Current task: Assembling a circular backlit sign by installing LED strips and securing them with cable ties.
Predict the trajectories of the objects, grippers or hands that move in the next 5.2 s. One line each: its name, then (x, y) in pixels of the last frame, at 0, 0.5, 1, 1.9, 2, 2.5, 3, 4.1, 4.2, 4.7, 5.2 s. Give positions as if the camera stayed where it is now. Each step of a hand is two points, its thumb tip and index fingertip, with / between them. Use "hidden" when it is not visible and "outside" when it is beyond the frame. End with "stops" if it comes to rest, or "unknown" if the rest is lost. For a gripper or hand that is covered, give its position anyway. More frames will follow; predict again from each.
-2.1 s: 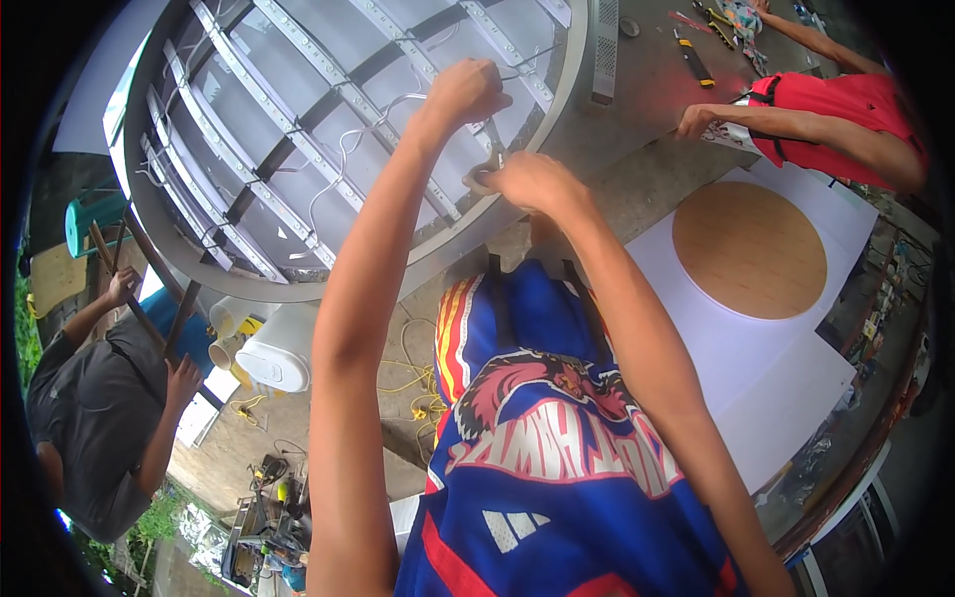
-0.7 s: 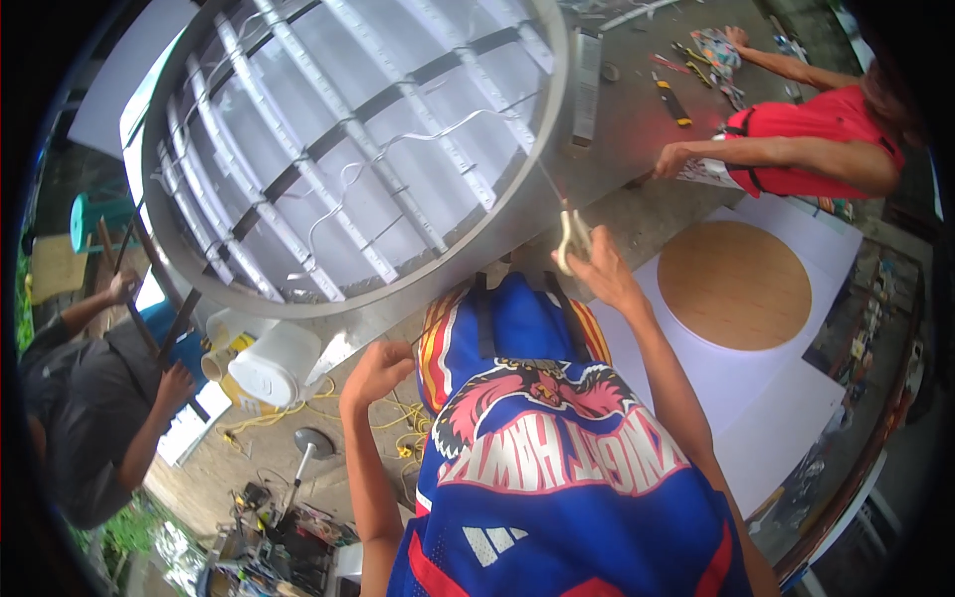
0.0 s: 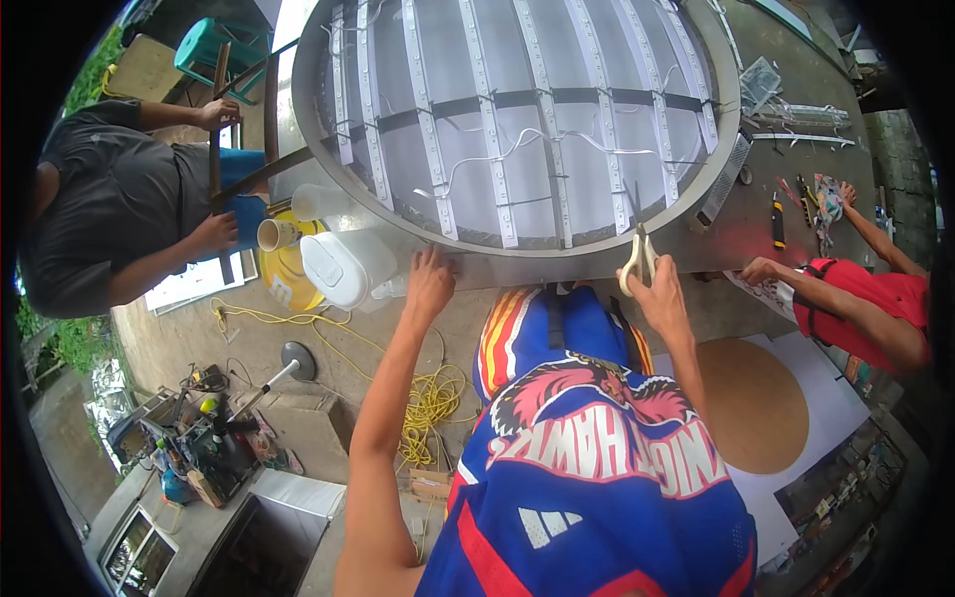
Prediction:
cream-handled scissors: (640, 245) (627, 241) (668, 227) (679, 208) (680, 207) (674, 208) (696, 216) (664, 201) (658, 200) (665, 185) (660, 184)
left hand: (450, 275)/(451, 267) (478, 257)/(476, 249) (444, 188)/(435, 193) (447, 187)/(447, 190) (447, 187)/(447, 190) (443, 188)/(442, 189) (455, 190)/(455, 192) (660, 142)/(653, 141) (662, 143)/(656, 142) (671, 150)/(667, 147) (661, 151)/(658, 147)
right hand: (626, 272)/(656, 268) (613, 275)/(645, 264) (660, 256)/(682, 240) (676, 233)/(693, 224) (677, 233)/(693, 224) (673, 232)/(687, 225) (698, 225)/(685, 223) (652, 210)/(663, 232) (649, 206)/(661, 226) (652, 200)/(662, 220) (649, 199)/(654, 213)

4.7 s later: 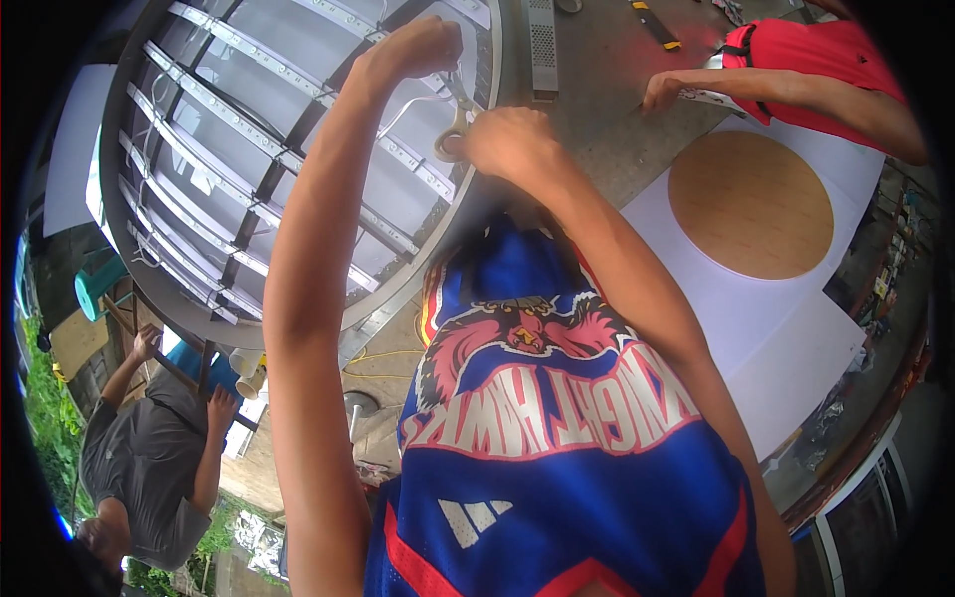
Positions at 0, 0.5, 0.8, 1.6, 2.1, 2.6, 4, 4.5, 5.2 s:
cream-handled scissors: (460, 113) (461, 113) (464, 114) (461, 128) (431, 140) (428, 134) (435, 128) (474, 166) (541, 182)
left hand: (454, 55)/(448, 54) (448, 62)/(441, 61) (454, 63)/(446, 59) (451, 52)/(442, 52) (455, 42)/(447, 44) (468, 36)/(466, 39) (488, 28)/(483, 31) (394, 160)/(401, 167) (378, 343)/(371, 342)
right hand: (451, 148)/(489, 146) (454, 143)/(479, 142) (475, 147)/(485, 140) (463, 141)/(486, 140) (449, 128)/(476, 128) (443, 122)/(483, 126) (445, 99)/(460, 113) (518, 166)/(539, 173) (563, 195)/(568, 167)

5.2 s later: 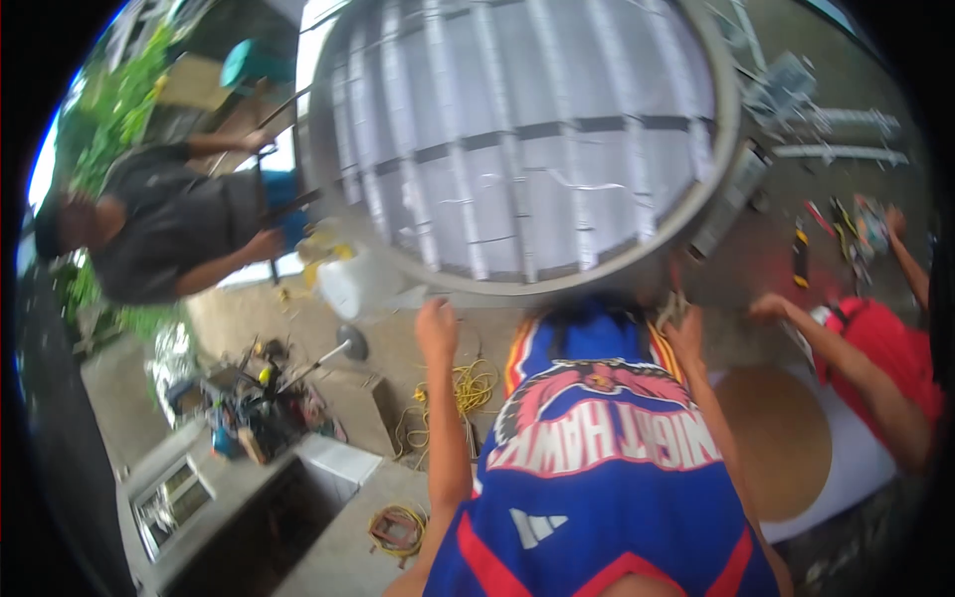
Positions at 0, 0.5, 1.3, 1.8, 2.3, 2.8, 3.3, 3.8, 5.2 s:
cream-handled scissors: (675, 298) (669, 298) (667, 287) (674, 286) (687, 277) stops
left hand: (454, 303)/(448, 299) (631, 193)/(625, 185) (620, 201)/(610, 198) (640, 278)/(642, 262) (588, 317)/(592, 307) outside/(218, 586) (270, 573)/(226, 564) (358, 488)/(353, 480) (427, 564)/(421, 551)
right hand: (669, 323)/(687, 306) (650, 318)/(672, 308) (645, 310)/(669, 300) (672, 301)/(685, 292) (683, 276)/(703, 272) (681, 313)/(704, 320) (657, 339)/(681, 342) (641, 344)/(653, 346) (652, 349)/(658, 354)

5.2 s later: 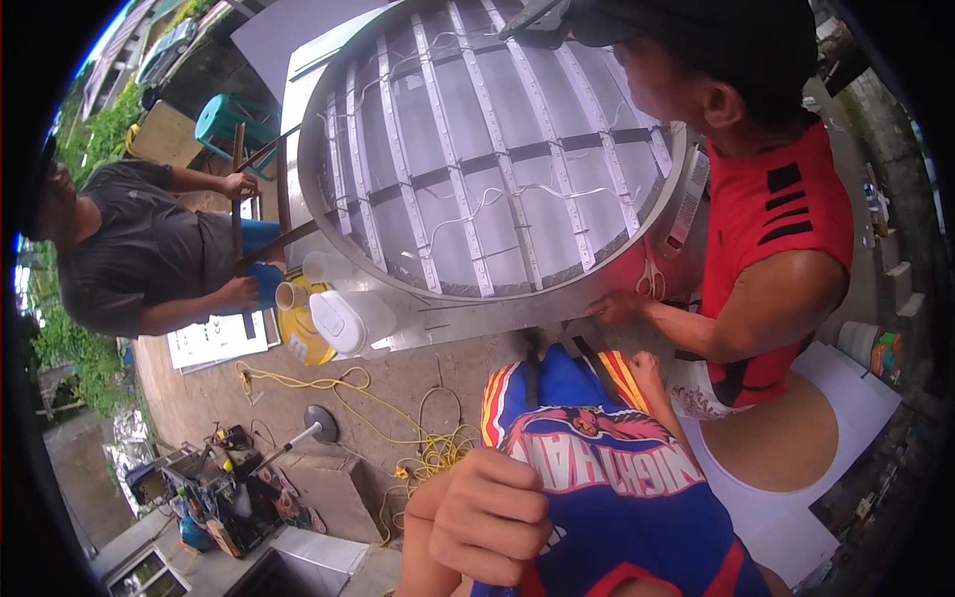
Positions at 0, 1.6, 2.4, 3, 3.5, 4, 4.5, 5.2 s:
cream-handled scissors: (651, 272) hidden hidden (635, 318) (581, 314) (529, 292) (503, 287) (565, 332)
left hand: (541, 540)/(520, 539) (482, 257)/(479, 259) (490, 257)/(484, 261) (491, 257)/(489, 255) (490, 269)/(485, 267) (481, 234)/(476, 237) (492, 230)/(483, 229) (512, 237)/(505, 234)
right hand: (627, 359)/(633, 364) (643, 270)/(641, 241) (640, 254)/(654, 262) (609, 282)/(616, 273) (586, 341)/(595, 324) (536, 315)/(560, 303) (493, 302)/(523, 324) (565, 349)/(589, 348)

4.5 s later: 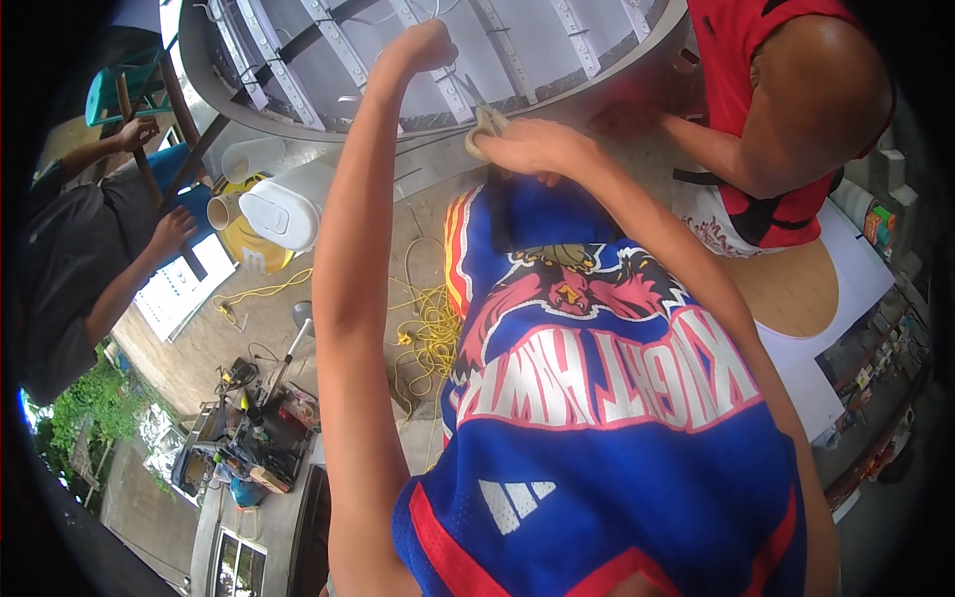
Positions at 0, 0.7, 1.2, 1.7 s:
cream-handled scissors: (483, 116) (577, 166) (564, 165) hidden
left hand: (447, 52)/(434, 53) (479, 54)/(466, 53) (471, 72)/(471, 68) (484, 81)/(481, 75)
right hand: (474, 139)/(517, 161) (586, 190)/(610, 185) (578, 183)/(575, 157) (544, 105)/(533, 96)

